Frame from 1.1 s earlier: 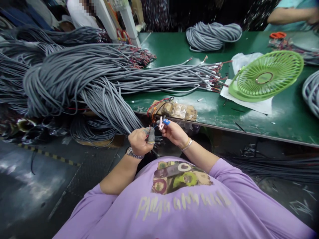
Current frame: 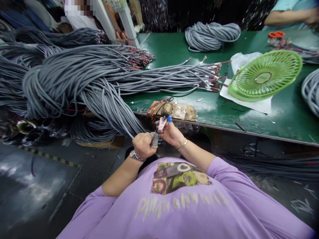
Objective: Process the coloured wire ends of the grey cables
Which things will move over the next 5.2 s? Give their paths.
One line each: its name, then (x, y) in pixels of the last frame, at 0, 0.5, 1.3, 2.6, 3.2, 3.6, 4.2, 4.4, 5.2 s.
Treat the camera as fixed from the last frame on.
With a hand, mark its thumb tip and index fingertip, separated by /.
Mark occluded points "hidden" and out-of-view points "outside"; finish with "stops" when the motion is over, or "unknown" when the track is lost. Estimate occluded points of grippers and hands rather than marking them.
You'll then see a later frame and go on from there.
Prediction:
bunch of grey cables with coloured wire ends: (150, 134) (143, 138) (151, 142) (148, 134) (151, 135) (147, 140) (146, 141) (139, 135) hidden
left hand: (155, 137)/(155, 137) (148, 139)/(149, 144) (157, 142)/(157, 149) (155, 136)/(155, 137) (158, 137)/(157, 140) (153, 139)/(155, 145) (154, 143)/(156, 138) (145, 133)/(147, 130) (134, 93)/(133, 82)
right hand: (168, 114)/(159, 123) (159, 140)/(157, 138) (160, 140)/(160, 140) (164, 121)/(162, 129) (167, 115)/(160, 124) (168, 122)/(165, 131) (176, 133)/(176, 136) (196, 113)/(194, 116) (204, 96)/(204, 101)

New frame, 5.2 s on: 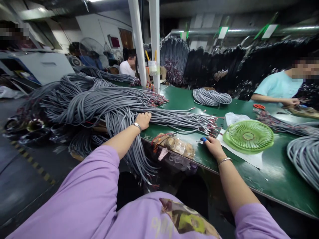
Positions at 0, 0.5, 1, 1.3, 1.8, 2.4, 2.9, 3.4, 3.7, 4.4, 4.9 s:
bunch of grey cables with coloured wire ends: (149, 117) (151, 118) (142, 100) (163, 121) (141, 79) (154, 157) (133, 167) (136, 164) (145, 177) (143, 171) (149, 173)
left hand: (147, 123)/(149, 115) (151, 124)/(151, 119) (146, 104)/(141, 103) (161, 127)/(162, 125) (155, 73)/(150, 83) (164, 166)/(163, 163) (142, 169)/(140, 177) (147, 169)/(150, 168) (151, 182)/(157, 175) (152, 175)/(154, 172) (156, 179)/(151, 181)
right hand: (202, 139)/(203, 143) (204, 138)/(204, 142) (204, 138)/(206, 143) (203, 138)/(205, 143) (203, 138)/(205, 143) (203, 139)/(203, 142) (204, 139)/(204, 142) (180, 159)/(178, 156) (148, 181)/(147, 179) (153, 175)/(155, 176) (155, 171)/(157, 170)

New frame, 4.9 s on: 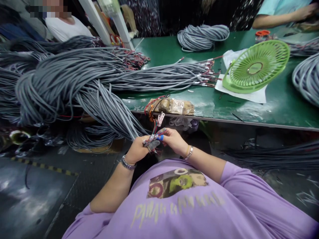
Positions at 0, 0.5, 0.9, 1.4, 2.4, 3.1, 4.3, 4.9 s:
bunch of grey cables with coloured wire ends: (150, 141) (141, 137) (144, 139) (143, 140) (149, 142) (143, 141) (146, 134) (148, 131)
left hand: (159, 144)/(155, 148) (153, 135)/(152, 140) (157, 139)/(154, 142) (155, 140)/(154, 145) (158, 145)/(156, 148) (155, 139)/(155, 145) (158, 133)/(157, 139) (159, 131)/(159, 138)
right hand: (155, 137)/(158, 136) (156, 136)/(159, 137) (154, 134)/(156, 134) (154, 135)/(155, 136) (158, 131)/(164, 135) (156, 136)/(159, 137) (166, 111)/(159, 122) (163, 110)/(158, 119)

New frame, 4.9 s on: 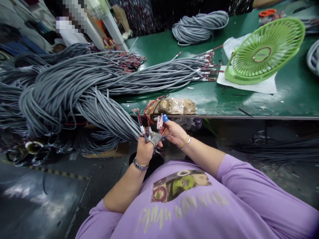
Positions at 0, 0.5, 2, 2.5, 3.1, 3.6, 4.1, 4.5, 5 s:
bunch of grey cables with coloured wire ends: (148, 136) (149, 136) (146, 136) (143, 140) (146, 137) (145, 138) (147, 139) (148, 139) (144, 142)

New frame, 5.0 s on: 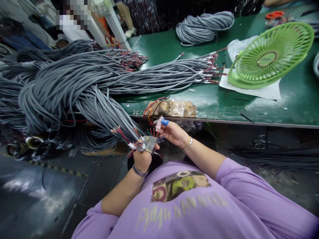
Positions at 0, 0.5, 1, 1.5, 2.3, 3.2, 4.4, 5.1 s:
bunch of grey cables with coloured wire ends: (142, 144) (142, 142) (145, 142) (140, 145) (145, 142) (144, 140) (150, 150) (143, 148)
left hand: (154, 139)/(154, 144) (153, 138)/(155, 141) (154, 138)/(155, 142) (151, 140)/(153, 145) (153, 140)/(156, 144) (154, 137)/(156, 146) (159, 149)/(159, 152) (156, 145)/(157, 147)
right hand: (161, 119)/(157, 124) (163, 116)/(157, 125) (162, 113)/(158, 122) (164, 115)/(156, 124) (162, 114)/(158, 121) (161, 115)/(158, 122) (157, 141)/(160, 141) (157, 142)/(159, 142)

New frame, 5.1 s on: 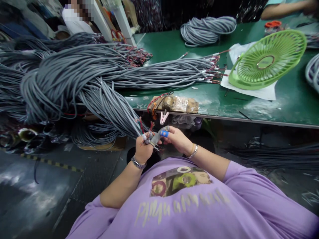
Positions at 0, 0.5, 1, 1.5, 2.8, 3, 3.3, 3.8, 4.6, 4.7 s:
bunch of grey cables with coloured wire ends: (148, 138) (146, 138) (143, 136) (144, 138) (145, 136) (142, 137) (143, 137) (141, 139) (145, 137) (145, 137)
left hand: (160, 136)/(160, 139) (158, 136)/(158, 141) (153, 134)/(155, 135) (155, 137)/(156, 139) (155, 134)/(156, 137) (152, 134)/(152, 134) (153, 135)/(154, 137) (153, 138)/(154, 142) (156, 137)/(156, 142) (156, 137)/(156, 141)
right hand: (161, 133)/(163, 134) (160, 132)/(159, 132) (158, 131)/(161, 133) (162, 126)/(162, 134) (155, 131)/(159, 132) (159, 131)/(163, 132) (160, 128)/(157, 130) (155, 132)/(156, 133) (156, 131)/(160, 131) (156, 130)/(161, 131)

